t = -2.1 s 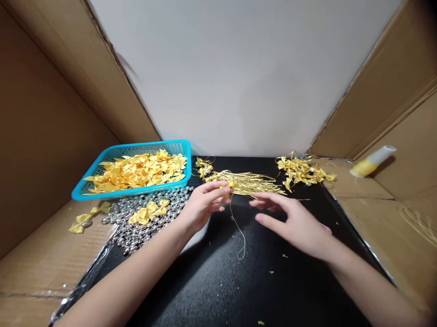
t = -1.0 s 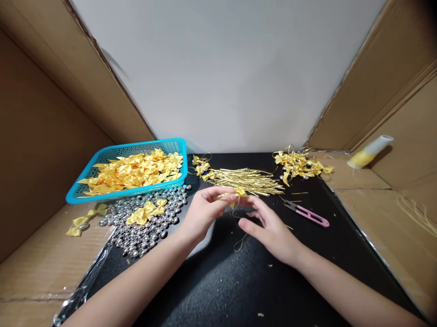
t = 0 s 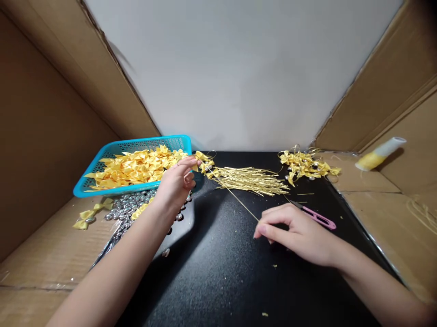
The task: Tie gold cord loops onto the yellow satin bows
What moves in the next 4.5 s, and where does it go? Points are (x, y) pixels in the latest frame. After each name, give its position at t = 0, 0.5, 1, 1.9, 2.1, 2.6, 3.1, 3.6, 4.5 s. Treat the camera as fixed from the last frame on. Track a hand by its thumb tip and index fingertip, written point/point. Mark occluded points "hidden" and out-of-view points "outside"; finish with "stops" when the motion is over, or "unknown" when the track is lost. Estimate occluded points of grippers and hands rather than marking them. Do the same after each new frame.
yellow satin bow with silver bead: (197, 164) (194, 162) (215, 174) (229, 188) (233, 191) (252, 213) (254, 209) (255, 209) (252, 219)
thin gold cord: (236, 198) (244, 184) (296, 197) (263, 245) (242, 238) (249, 243) (258, 238) (262, 232) (255, 238)
left hand: (201, 163)/(196, 160) (196, 163)/(190, 159) (216, 179)/(217, 173) (230, 190)/(236, 185) (234, 192)/(238, 187) (254, 216)/(256, 215) (250, 221)/(256, 213) (261, 219)/(256, 218) (255, 210)/(252, 216)
right hand: (256, 228)/(259, 246) (297, 212)/(292, 218) (346, 208)/(350, 206) unknown

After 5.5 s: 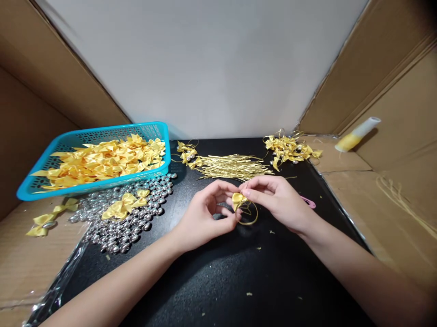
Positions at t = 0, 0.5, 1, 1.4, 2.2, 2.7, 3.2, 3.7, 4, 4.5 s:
yellow satin bow with silver bead: (239, 199) (237, 198) (239, 192) (239, 190) (229, 188) (246, 209) (239, 202) (238, 203) (239, 209) (236, 205)
thin gold cord: (249, 216) (234, 210) (238, 214) (233, 210) (299, 173) (267, 230) (249, 218) (247, 219) (251, 219) (247, 223)
left hand: (244, 217)/(238, 196) (239, 201)/(235, 197) (227, 202)/(236, 200) (227, 197)/(232, 195) (223, 192)/(229, 186) (239, 212)/(247, 206) (236, 207)/(243, 203) (243, 208)/(243, 204) (242, 205)/(238, 208) (247, 210)/(237, 205)
right hand: (240, 194)/(242, 196) (240, 191)/(242, 196) (244, 203)/(247, 209) (246, 202)/(241, 208) unknown

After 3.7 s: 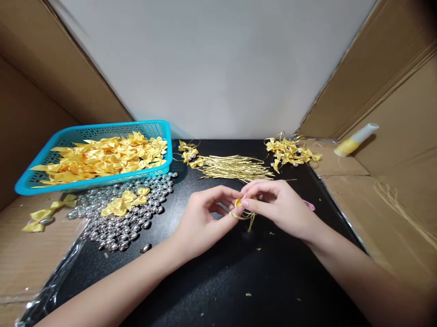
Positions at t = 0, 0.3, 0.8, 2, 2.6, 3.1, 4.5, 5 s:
yellow satin bow with silver bead: (240, 203) (241, 209) (237, 205) (234, 188) (236, 191) (237, 194) (238, 196) (234, 190)
thin gold cord: (249, 219) (252, 219) (249, 223) (238, 196) (238, 213) (241, 218) (237, 230) (236, 216)
left hand: (245, 208)/(245, 204) (244, 205)/(240, 208) (248, 211)/(239, 206) (225, 194)/(222, 195) (227, 197)/(225, 199) (228, 203)/(229, 213) (228, 206)/(230, 214) (224, 200)/(219, 201)
right hand: (240, 203)/(242, 208) (243, 204)/(242, 205) (242, 205)/(241, 207) (257, 194)/(253, 194) (270, 206)/(264, 200) (238, 205)/(231, 218) (229, 219)/(239, 216) (238, 200)/(238, 200)

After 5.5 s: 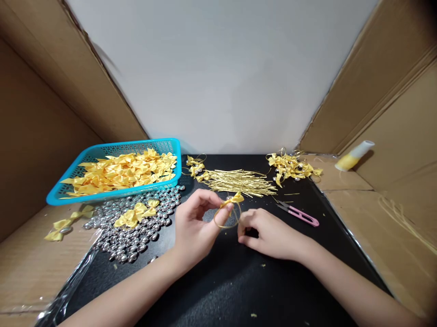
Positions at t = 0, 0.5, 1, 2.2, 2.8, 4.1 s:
yellow satin bow with silver bead: (235, 199) (241, 203) (241, 205) (236, 198) (240, 200) (240, 203)
thin gold cord: (236, 219) (232, 229) (249, 222) (241, 214) (249, 204) (236, 234)
left hand: (229, 207)/(222, 207) (234, 211)/(227, 211) (234, 212)/(234, 218) (228, 205)/(226, 209) (231, 209)/(227, 211) (233, 216)/(236, 220)
right hand: (243, 239)/(243, 242) (237, 221)/(241, 223) (263, 216)/(265, 232) (262, 198)/(264, 195) (270, 195)/(280, 215) (244, 223)/(243, 226)

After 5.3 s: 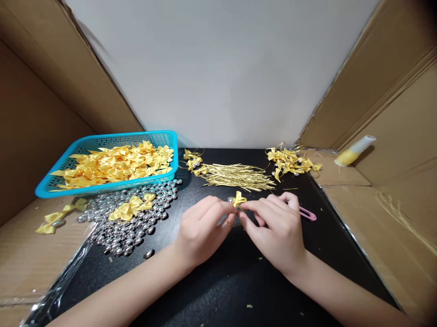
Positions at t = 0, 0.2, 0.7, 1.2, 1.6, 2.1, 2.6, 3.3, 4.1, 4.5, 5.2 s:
yellow satin bow with silver bead: (238, 200) (239, 200) (238, 202) (237, 200) (229, 190) (232, 193) (232, 193) (236, 193) (221, 179) (239, 203) (242, 206)
thin gold cord: (238, 211) (238, 210) (237, 215) (231, 215) (241, 203) (245, 201) (242, 201) (255, 198) (272, 184) (258, 198) (248, 222)
left hand: (231, 210)/(234, 216) (231, 210)/(234, 217) (233, 211)/(236, 220) (234, 208)/(228, 211) (226, 197)/(220, 201) (226, 202)/(226, 209) (225, 200)/(227, 207) (231, 200)/(225, 200) (216, 185)/(215, 185) (232, 208)/(234, 212) (235, 212)/(236, 217)
right hand: (244, 208)/(243, 214) (245, 208)/(242, 215) (243, 208)/(240, 220) (229, 218)/(233, 222) (249, 207)/(253, 219) (255, 194)/(268, 210) (253, 189)/(254, 200) (277, 174)/(277, 173) (324, 189)/(324, 203) (288, 185)/(291, 199) (249, 196)/(259, 210)

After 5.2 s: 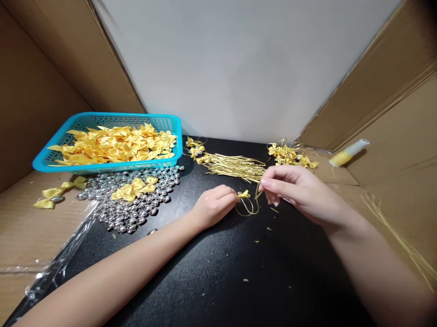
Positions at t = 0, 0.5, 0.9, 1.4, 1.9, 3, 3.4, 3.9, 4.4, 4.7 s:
yellow satin bow with silver bead: (244, 194) (242, 192) (234, 174) (271, 64) (238, 77) (198, 71) (236, 99) (266, 117) (274, 132) (275, 132)
thin gold cord: (251, 207) (243, 206) (245, 189) (260, 109) (268, 114) (252, 113) (253, 143) (258, 161) (267, 161) (267, 163)
left hand: (236, 199)/(237, 204) (235, 196)/(236, 202) (233, 174)/(235, 182) (258, 87)/(252, 86) (241, 92)/(223, 91) (198, 71)/(187, 80) (235, 103)/(226, 107) (258, 123)/(257, 126) (273, 135)/(262, 131) (282, 136)/(274, 137)
right hand: (258, 182)/(264, 195) (256, 188)/(258, 193) (257, 193)/(233, 216) (265, 127)/(267, 128) (294, 123)/(291, 135) (296, 144)/(297, 151) (285, 145)/(281, 143) (258, 148)/(262, 150) (272, 136)/(263, 144) (274, 138)/(269, 147)

